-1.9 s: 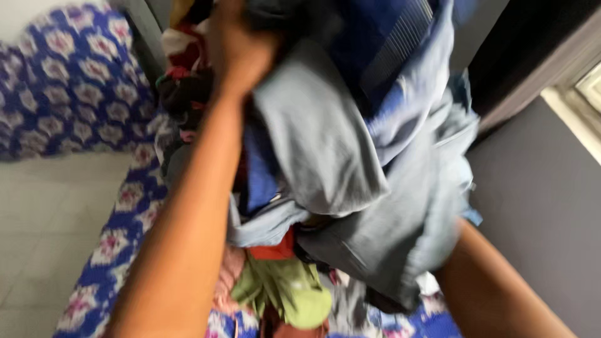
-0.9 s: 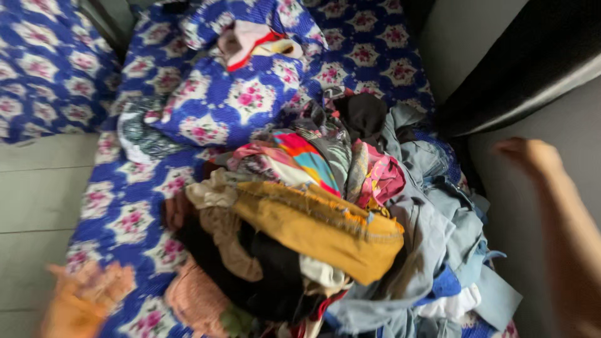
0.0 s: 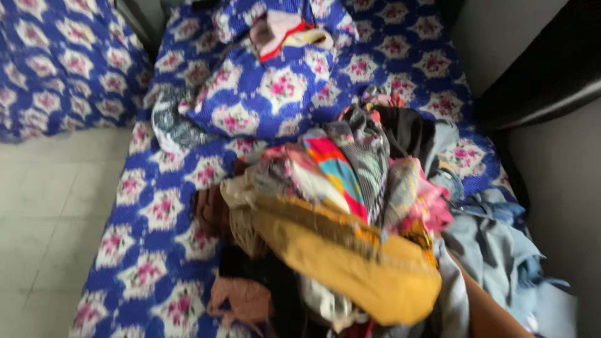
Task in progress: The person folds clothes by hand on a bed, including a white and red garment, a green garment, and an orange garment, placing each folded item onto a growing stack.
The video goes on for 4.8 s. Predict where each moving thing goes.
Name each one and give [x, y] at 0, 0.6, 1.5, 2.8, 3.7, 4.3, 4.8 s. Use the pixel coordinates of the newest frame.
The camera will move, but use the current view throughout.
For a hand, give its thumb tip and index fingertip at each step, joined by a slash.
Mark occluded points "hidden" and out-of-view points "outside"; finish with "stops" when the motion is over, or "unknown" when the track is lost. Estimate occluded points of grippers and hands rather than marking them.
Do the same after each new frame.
pile of mixed clothes: [357, 235] [352, 226] [353, 247] [333, 251] stops
red and white garment: [365, 316] [377, 303] [348, 290] [406, 273] outside outside outside
left hand: [237, 261]/[233, 247] [277, 248]/[269, 229] [291, 160]/[274, 128] outside/[317, 332] outside outside outside
right hand: [419, 251]/[428, 256] [495, 202]/[505, 215] [530, 196]/[510, 197] [431, 298]/[436, 289] outside outside outside

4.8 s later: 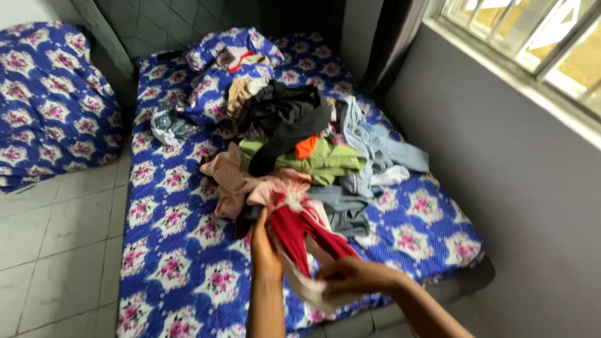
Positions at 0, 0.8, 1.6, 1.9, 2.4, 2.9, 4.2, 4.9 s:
red and white garment: [305, 246] [382, 235] [385, 240] [377, 234] [371, 246] [372, 251] [382, 241] [371, 236]
left hand: [270, 214]/[280, 205] [392, 218]/[401, 216] [361, 214]/[368, 205] [348, 215]/[351, 208] [326, 224]/[338, 216] [338, 234]/[342, 229] [350, 225]/[351, 221] [344, 209]/[347, 199]
right hand: [329, 289]/[320, 282] [386, 183]/[372, 198] [396, 223]/[387, 228] [384, 207]/[371, 209] [369, 234]/[351, 225] [394, 230]/[379, 230] [389, 196]/[377, 199] [360, 251]/[349, 237]

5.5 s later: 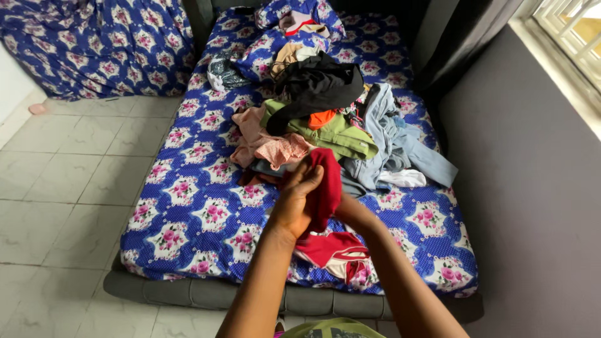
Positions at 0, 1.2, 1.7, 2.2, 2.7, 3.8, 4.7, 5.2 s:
red and white garment: [326, 211] [329, 184] [342, 221] [320, 212] [314, 205] [328, 199] [320, 207] [316, 210]
left hand: [315, 170]/[317, 154] [234, 188]/[230, 183] [311, 190]/[322, 185] [302, 183]/[306, 178] [288, 178]/[297, 164] [322, 206]/[318, 198] [288, 159]/[302, 160] [313, 175]/[323, 164]
right hand: [321, 198]/[316, 192] [427, 134]/[419, 127] [326, 188]/[322, 177] [329, 199]/[333, 192] [332, 208]/[334, 193] [352, 155]/[339, 154] [363, 185]/[360, 169] [335, 185]/[329, 186]

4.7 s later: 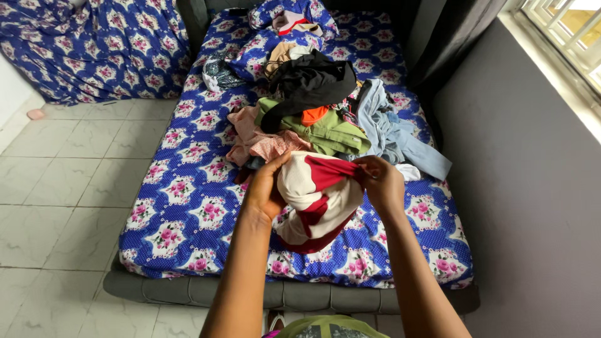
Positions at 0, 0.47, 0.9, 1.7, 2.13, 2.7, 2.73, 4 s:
red and white garment: [317, 199] [313, 201] [329, 197] [309, 195] [319, 199] [308, 192] [308, 194] [321, 185]
left hand: [285, 152]/[299, 152] [309, 166]/[320, 156] [277, 183]/[279, 177] [258, 174]/[265, 166] [315, 196]/[311, 177] [242, 154]/[253, 145] [238, 153]/[251, 144] [296, 199]/[299, 196]
right hand: [360, 177]/[356, 161] [331, 176]/[326, 177] [386, 146]/[381, 151] [358, 173]/[342, 172] [356, 156]/[344, 158] [371, 182]/[366, 169] [376, 179]/[369, 168] [349, 190]/[340, 202]

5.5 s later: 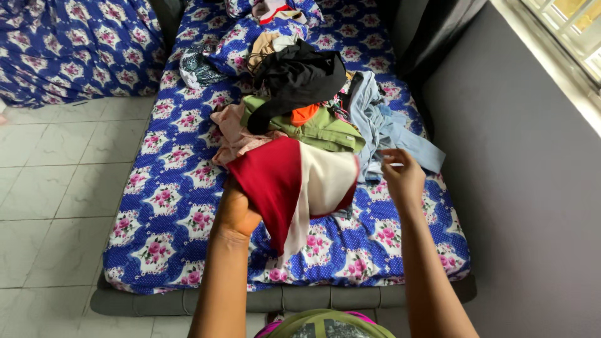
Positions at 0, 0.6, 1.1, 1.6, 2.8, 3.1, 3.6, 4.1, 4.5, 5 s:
red and white garment: [296, 186] [294, 214] [298, 220] [340, 197] [333, 206] [331, 196] [339, 212] [346, 242] [330, 252] [358, 223]
left hand: [249, 165]/[264, 153] [246, 190]/[263, 178] [200, 195]/[222, 184] [229, 171]/[225, 154] [237, 178]/[231, 158] [218, 155]/[215, 145] [212, 154]/[214, 153] [339, 193]/[338, 160] [347, 206]/[354, 174] [353, 226]/[327, 199]
right hand: [384, 165]/[383, 151] [336, 193]/[330, 206] [393, 160]/[384, 166] [455, 132]/[443, 132] [426, 173]/[428, 148] [440, 159]/[442, 136] [458, 164]/[453, 163] [363, 202]/[365, 190] [350, 205]/[350, 183] [382, 182]/[387, 173]

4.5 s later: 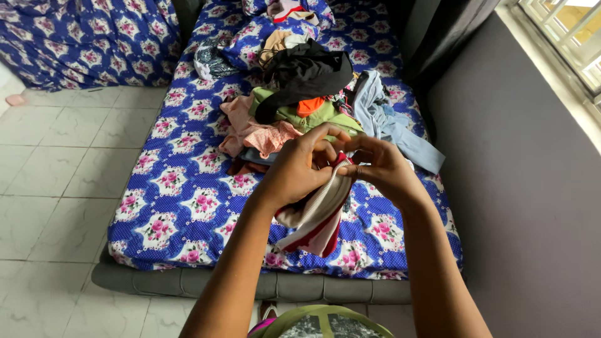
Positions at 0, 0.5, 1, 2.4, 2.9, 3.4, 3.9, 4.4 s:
red and white garment: [319, 211] [346, 186] [369, 191] [327, 181] [326, 205] [309, 194] [318, 207] [316, 204]
left hand: [337, 170]/[345, 141] [341, 187]/[320, 166] [352, 200]/[350, 187] [297, 183]/[297, 156] [283, 185]/[307, 185] [273, 174]/[295, 176] [286, 186]/[273, 170] [290, 193]/[276, 173]
right hand: [340, 170]/[342, 151] [370, 150]/[375, 143] [395, 143]/[403, 136] [384, 120]/[390, 121] [367, 148]/[342, 170] [338, 180]/[338, 173] [337, 203]/[331, 174] [340, 191]/[338, 170]

